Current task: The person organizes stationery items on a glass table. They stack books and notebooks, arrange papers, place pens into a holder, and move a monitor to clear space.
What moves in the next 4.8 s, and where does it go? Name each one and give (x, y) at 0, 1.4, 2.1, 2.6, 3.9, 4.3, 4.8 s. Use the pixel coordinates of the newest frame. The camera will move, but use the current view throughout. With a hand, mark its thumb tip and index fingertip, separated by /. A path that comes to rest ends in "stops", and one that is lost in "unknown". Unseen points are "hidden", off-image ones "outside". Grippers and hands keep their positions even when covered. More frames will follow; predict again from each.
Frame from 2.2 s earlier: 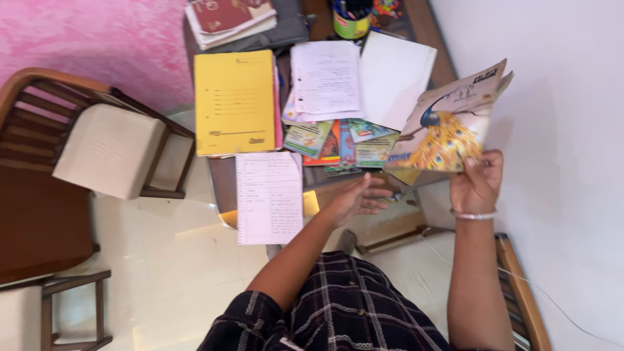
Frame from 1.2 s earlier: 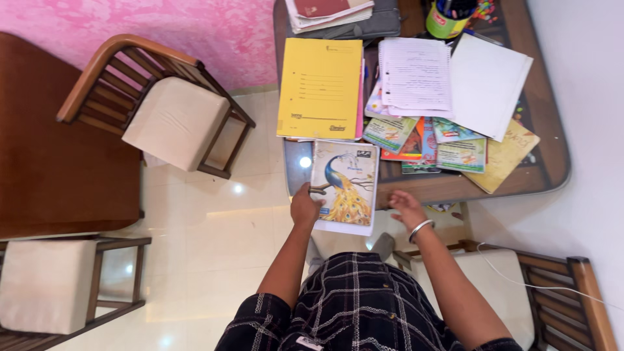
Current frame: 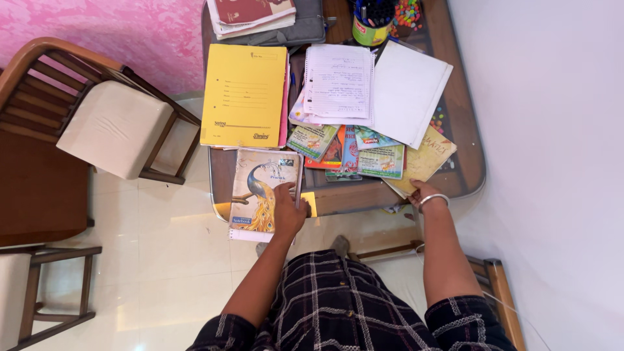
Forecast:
yellow mathematics notebook: (421, 162) (269, 190) (259, 191) (260, 205) (260, 205) (260, 205) hidden
hummingbird cover notebook: (373, 137) (373, 137) (373, 137) (373, 137) (309, 174) (287, 184) (273, 193)
left hand: (305, 200)/(293, 183) (264, 199)/(256, 187) (276, 197)/(265, 173) (363, 179)/(359, 164) (300, 162)/(304, 152) (266, 183)/(259, 171) (263, 195)/(247, 179)
right hand: (410, 174)/(411, 178) (305, 208)/(311, 193) (342, 197)/(346, 188) (382, 195)/(399, 176) (328, 175)/(329, 162) (314, 176)/(319, 167) (301, 201)/(317, 184)

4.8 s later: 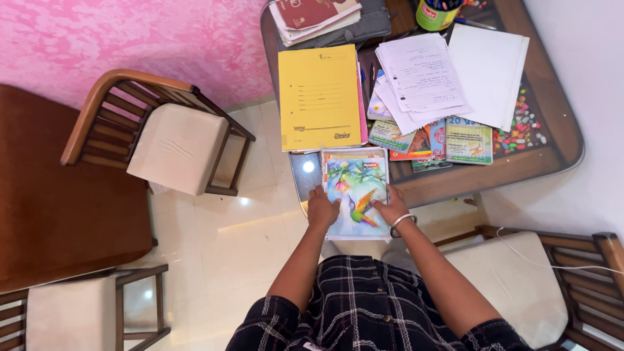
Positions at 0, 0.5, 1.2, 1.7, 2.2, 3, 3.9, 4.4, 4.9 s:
hummingbird cover notebook: (356, 197) (356, 203) (380, 195) stops
green-yellow '20' question book: (391, 137) (391, 137) (382, 148) (383, 146) (392, 148) (362, 183) (345, 197) (336, 184) hidden
green-yellow '20' question book: (469, 140) (469, 140) (469, 140) (469, 140) (469, 140) (470, 154) (463, 188) (362, 195) (347, 197)
left hand: (337, 200)/(319, 186) (367, 188)/(359, 169) (388, 161)/(368, 163) (365, 131)/(356, 129) (381, 135)/(370, 130) (347, 200)/(344, 197) (333, 214)/(317, 202) (355, 198)/(348, 186) (338, 203)/(326, 188)
right hand: (372, 203)/(386, 184) (426, 177)/(431, 172) (465, 195)/(466, 172) (464, 196)/(463, 168) (467, 194)/(464, 170) (457, 179)/(465, 173) (457, 207)/(465, 195) (379, 219)/(380, 206) (369, 214)/(370, 199)

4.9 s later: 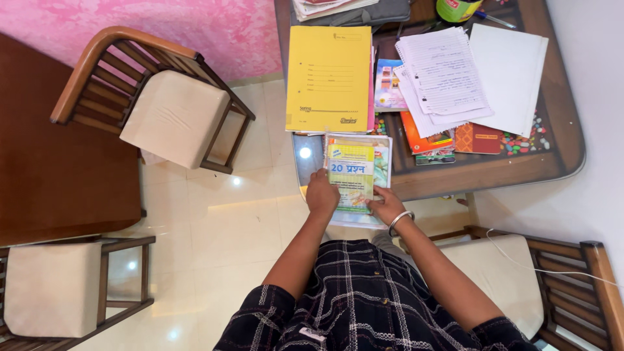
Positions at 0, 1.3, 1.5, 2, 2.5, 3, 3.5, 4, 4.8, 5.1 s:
green-yellow '20' question book: (351, 178) (386, 168) (386, 168) (386, 168) (386, 168) (386, 168) hidden hidden hidden hidden
orange book with woman's portrait: (427, 137) (419, 175) (381, 182) (346, 181) (342, 184) (342, 184) (342, 184) (342, 184) (342, 184) hidden
maroon and orange Hindi book: (478, 138) (478, 138) (478, 138) (478, 138) (478, 138) (478, 138) (485, 152) (485, 163) (438, 171) (364, 175)
left hand: (337, 187)/(326, 172) (393, 199)/(390, 191) (363, 194)/(359, 191) (325, 188)/(320, 173) (407, 170)/(399, 157) (412, 160)/(398, 159) (411, 169)/(396, 156) (444, 197)/(440, 195) (401, 185)/(402, 172) (342, 187)/(334, 172)
right hand: (367, 201)/(369, 187) (424, 177)/(418, 175) (390, 185)/(387, 178) (366, 192)/(363, 182) (426, 181)/(433, 168) (435, 187)/(445, 162) (456, 192)/(456, 170) (469, 198)/(482, 184) (436, 194)/(434, 182) (377, 193)/(373, 182)

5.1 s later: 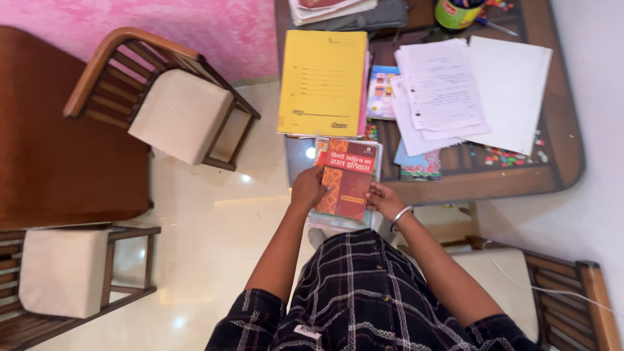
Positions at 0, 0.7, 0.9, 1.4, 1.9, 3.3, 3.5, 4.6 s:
maroon and orange Hindi book: (346, 178) (339, 181) (345, 192) stops
light blue floral Hindi book: (416, 156) (416, 156) (420, 162) (415, 162) (355, 169) (362, 171) stops
green book with pink flowers: (420, 174) (420, 174) (420, 174) (421, 169) (422, 165) (351, 168) (330, 175) (340, 179)
left hand: (331, 189)/(323, 174) (370, 180)/(368, 161) (401, 194)/(401, 173) (396, 175)/(390, 171) (328, 188)/(332, 177) (342, 177)/(334, 162) (318, 183)/(305, 169) (383, 114)/(382, 115)
right hand: (367, 197)/(364, 186) (401, 189)/(404, 182) (419, 188)/(430, 175) (417, 199)/(426, 178) (416, 202)/(420, 179) (381, 194)/(376, 193) (389, 187)/(386, 187) (469, 199)/(463, 197)

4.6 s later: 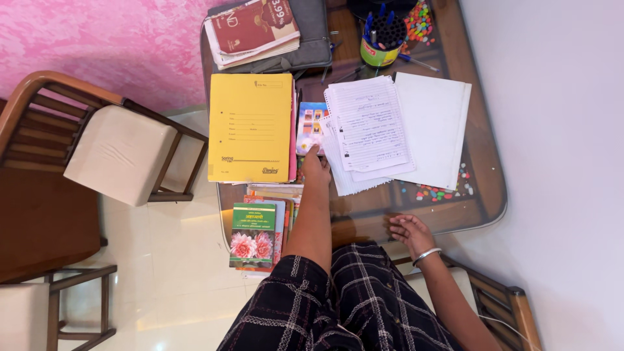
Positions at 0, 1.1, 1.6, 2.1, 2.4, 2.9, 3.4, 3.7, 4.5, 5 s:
hummingbird cover notebook: (256, 258) (256, 258) (256, 258) (256, 258) (270, 242) (283, 237) (291, 234) (300, 226) (371, 275) (439, 256)
small pastel pink and blue book: (313, 129) (320, 209) (245, 224) (276, 217) (278, 212) (276, 214) (278, 215) (286, 213) (378, 236) (454, 231)
white spiral notebook: hidden hidden (277, 265) (277, 265) (285, 258) (284, 262) (285, 264) (294, 259) (350, 273) (400, 250)
left hand: (316, 142)/(317, 142) (298, 232)/(284, 206) (245, 221)/(231, 205) (264, 216)/(254, 202) (255, 209)/(261, 211) (271, 215)/(261, 211) (270, 215)/(267, 219) (278, 214)/(266, 214) (373, 235)/(367, 221) (442, 215)/(429, 199)
right hand: (404, 220)/(399, 218) (333, 206)/(332, 187) (299, 222)/(303, 204) (305, 227)/(314, 209) (309, 226)/(327, 214) (311, 224)/(321, 213) (312, 222)/(324, 213) (318, 216)/(330, 210) (393, 254)/(388, 254) (434, 248)/(431, 258)

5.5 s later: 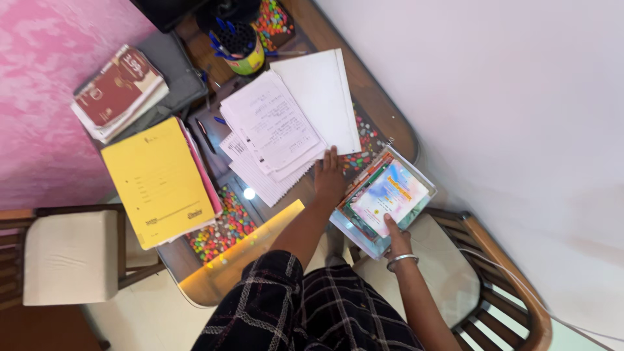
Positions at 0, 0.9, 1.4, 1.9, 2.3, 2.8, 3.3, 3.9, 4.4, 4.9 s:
hummingbird cover notebook: (390, 222) (406, 184) (385, 193) stops
small pastel pink and blue book: (389, 198) (390, 158) (380, 155) stops
white spiral notebook: (357, 237) (358, 205) (351, 208) stops
white file folder with black interior: (317, 103) (288, 109) (283, 207) (257, 220) (255, 228) (258, 232) (272, 229) (274, 231) (275, 233) (281, 228)
bunch of handwritten loose papers: (272, 131) (272, 131) (272, 131) (272, 131) (272, 131) (272, 131) (272, 135) (284, 129) (214, 97) (216, 211)
left hand: (345, 177)/(342, 158) (244, 162)/(236, 156) (268, 250)/(260, 238) (261, 292)/(247, 249) (258, 291)/(225, 241) (194, 244)/(156, 234) (267, 166)/(239, 153) (266, 152)/(257, 141) (221, 140)/(205, 126) (194, 227)/(186, 220)
right hand: (388, 217)/(393, 224) (389, 172)/(404, 194) (316, 230)/(331, 225) (295, 242)/(299, 246) (278, 262)/(290, 265) (318, 259)/(321, 256) (335, 250)/(340, 247) (338, 256)/(340, 251) (342, 246)/(346, 238) (338, 245)/(351, 239)

